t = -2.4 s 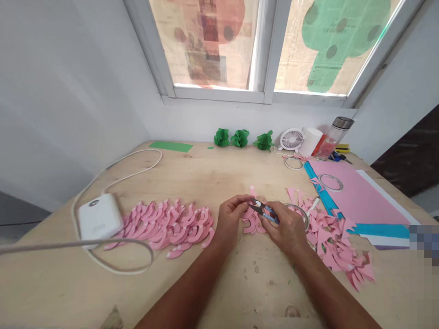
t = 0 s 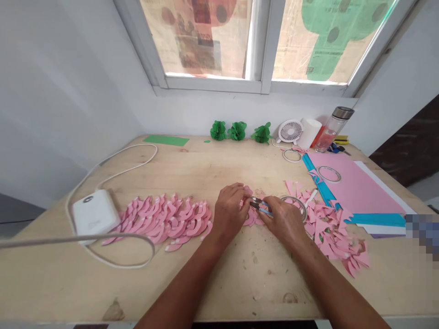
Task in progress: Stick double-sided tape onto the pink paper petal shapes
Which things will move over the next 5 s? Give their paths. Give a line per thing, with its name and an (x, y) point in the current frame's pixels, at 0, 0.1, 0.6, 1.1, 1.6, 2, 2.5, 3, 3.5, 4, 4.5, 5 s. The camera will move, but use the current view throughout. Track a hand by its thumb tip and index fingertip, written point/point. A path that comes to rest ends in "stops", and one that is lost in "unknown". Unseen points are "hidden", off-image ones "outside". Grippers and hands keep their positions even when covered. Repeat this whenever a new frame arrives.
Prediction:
blue-handled thread snips: (261, 206) (260, 205) (261, 205) (260, 206) (267, 200) (269, 199) (268, 199) (268, 200) (270, 197) (268, 199) stops
curved pink paper petal: (248, 192) (247, 191) (248, 191) (248, 191) (245, 193) (259, 216) (260, 218) (259, 218) (263, 214) (257, 198) stops
left hand: (248, 199)/(253, 199) (247, 198)/(250, 197) (245, 197)/(248, 197) (245, 197)/(247, 198) (244, 193)/(243, 193) (260, 205)/(258, 206) (261, 205)/(260, 206) (258, 204)/(257, 206) (259, 204)/(257, 197) (255, 201)/(252, 189) stops

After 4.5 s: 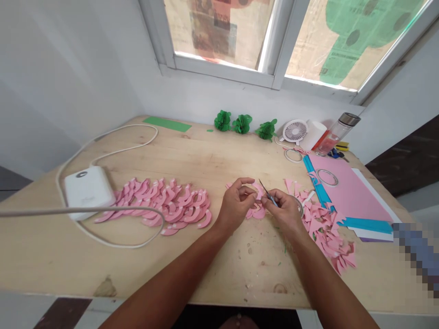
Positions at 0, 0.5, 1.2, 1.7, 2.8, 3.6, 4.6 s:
blue-handled thread snips: (270, 195) (269, 196) (267, 198) (266, 198) (265, 199) (270, 195) (283, 190)
curved pink paper petal: (259, 193) (258, 193) (259, 195) (259, 195) (259, 195) (261, 194) (268, 206)
left hand: (258, 196)/(255, 183) (258, 196)/(256, 184) (259, 196)/(257, 184) (258, 197)/(257, 184) (258, 196)/(256, 183) (262, 201)/(251, 175) (266, 212)/(269, 191)
right hand: (262, 199)/(263, 202) (261, 200)/(263, 203) (261, 202)/(261, 204) (260, 203)/(260, 203) (258, 203)/(261, 201) (262, 199)/(264, 201) (275, 192)/(272, 189)

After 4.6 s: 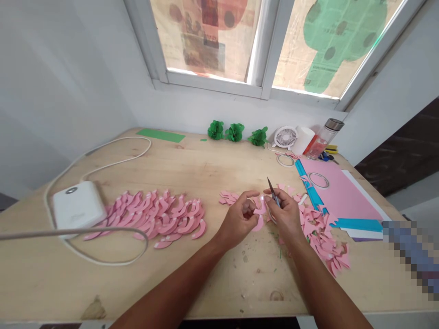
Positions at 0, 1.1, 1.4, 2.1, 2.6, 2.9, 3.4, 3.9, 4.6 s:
blue-handled thread snips: (274, 195) (274, 196) (270, 197) (270, 197) (261, 200) (260, 201) (262, 200) (269, 195) (262, 201)
curved pink paper petal: (260, 212) (261, 216) (260, 217) (258, 213) (248, 200) (247, 199) (249, 197) (256, 197) (255, 209)
left hand: (258, 217)/(260, 197) (261, 220)/(263, 200) (260, 220)/(262, 200) (257, 217)/(260, 198) (248, 200)/(241, 186) (246, 198)/(238, 186) (247, 198)/(242, 188) (253, 204)/(253, 206) (253, 206)/(255, 210)
right hand: (266, 197)/(264, 195) (265, 198)/(265, 200) (264, 200)/(264, 202) (263, 200)/(263, 202) (253, 208)/(254, 208) (252, 207)/(254, 207) (254, 205)/(255, 206) (260, 199)/(261, 202) (255, 206)/(256, 206)

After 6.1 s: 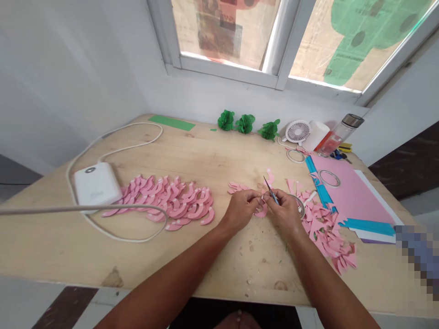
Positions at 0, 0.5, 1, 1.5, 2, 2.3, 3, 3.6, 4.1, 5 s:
blue-handled thread snips: (272, 194) (272, 194) (270, 196) (270, 196) (270, 196) (271, 196) (284, 190) (283, 188) (277, 195) (273, 197)
curved pink paper petal: (264, 202) (265, 203) (264, 205) (264, 205) (264, 206) (264, 205) (268, 187) (269, 188) (265, 184) (251, 183)
left hand: (262, 201)/(267, 202) (263, 202)/(267, 201) (261, 200)/(263, 204) (260, 199)/(264, 204) (260, 199)/(263, 204) (259, 199)/(260, 202) (265, 196)/(264, 197) (264, 195)/(261, 199) (261, 191)/(255, 180) (257, 186)/(256, 180)
right hand: (264, 198)/(265, 199) (264, 198)/(264, 199) (265, 198)/(262, 201) (265, 198)/(262, 199) (265, 198)/(261, 199) (267, 197)/(263, 195) (273, 192)/(279, 183) (275, 190)/(271, 190) (270, 194)/(269, 198) (266, 196)/(265, 200)

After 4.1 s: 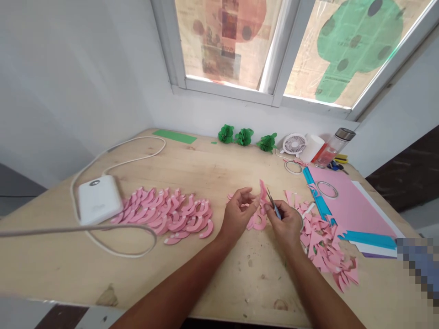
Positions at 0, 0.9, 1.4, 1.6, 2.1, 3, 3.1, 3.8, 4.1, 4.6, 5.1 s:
blue-handled thread snips: (274, 207) (271, 209) (270, 208) (270, 208) (272, 206) (277, 203) (277, 203) (271, 205) (269, 206) (268, 212) (268, 212)
curved pink paper petal: (263, 196) (249, 196) (248, 199) (248, 204) (257, 208) (264, 216) (264, 216) (255, 203) (251, 198) (257, 199) (258, 200)
left hand: (259, 203)/(253, 192) (254, 199)/(254, 192) (256, 201)/(251, 193) (252, 197)/(241, 177) (260, 208)/(258, 190) (261, 210)/(265, 203) (260, 212)/(269, 211) (255, 203)/(258, 198) (252, 199)/(255, 196) (260, 203)/(264, 202) (261, 203)/(263, 204)
right hand: (267, 206)/(267, 210) (264, 208)/(262, 212) (267, 211)/(263, 209) (266, 211)/(262, 210) (265, 207)/(262, 205) (270, 203)/(270, 210) (270, 204)/(270, 211) (268, 210)/(267, 205) (265, 210)/(263, 204) (269, 205)/(267, 225) (269, 206)/(262, 224)

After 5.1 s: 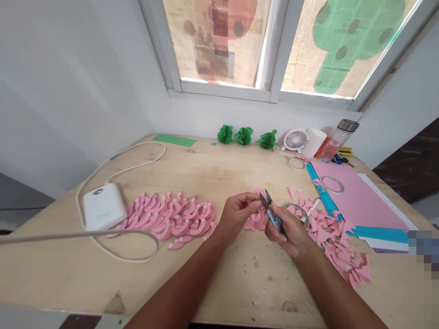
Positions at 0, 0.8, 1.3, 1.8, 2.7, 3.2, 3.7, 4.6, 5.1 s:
curved pink paper petal: (259, 199) (255, 204) (257, 207) (261, 217) (263, 223) stops
left hand: (263, 203)/(266, 203) (255, 198)/(258, 198) (260, 202)/(262, 204) (262, 205)/(262, 212) stops
right hand: (271, 205)/(265, 224) (272, 203)/(262, 214) (265, 209)/(266, 211) (271, 208)/(268, 202) (270, 208)/(268, 204) stops

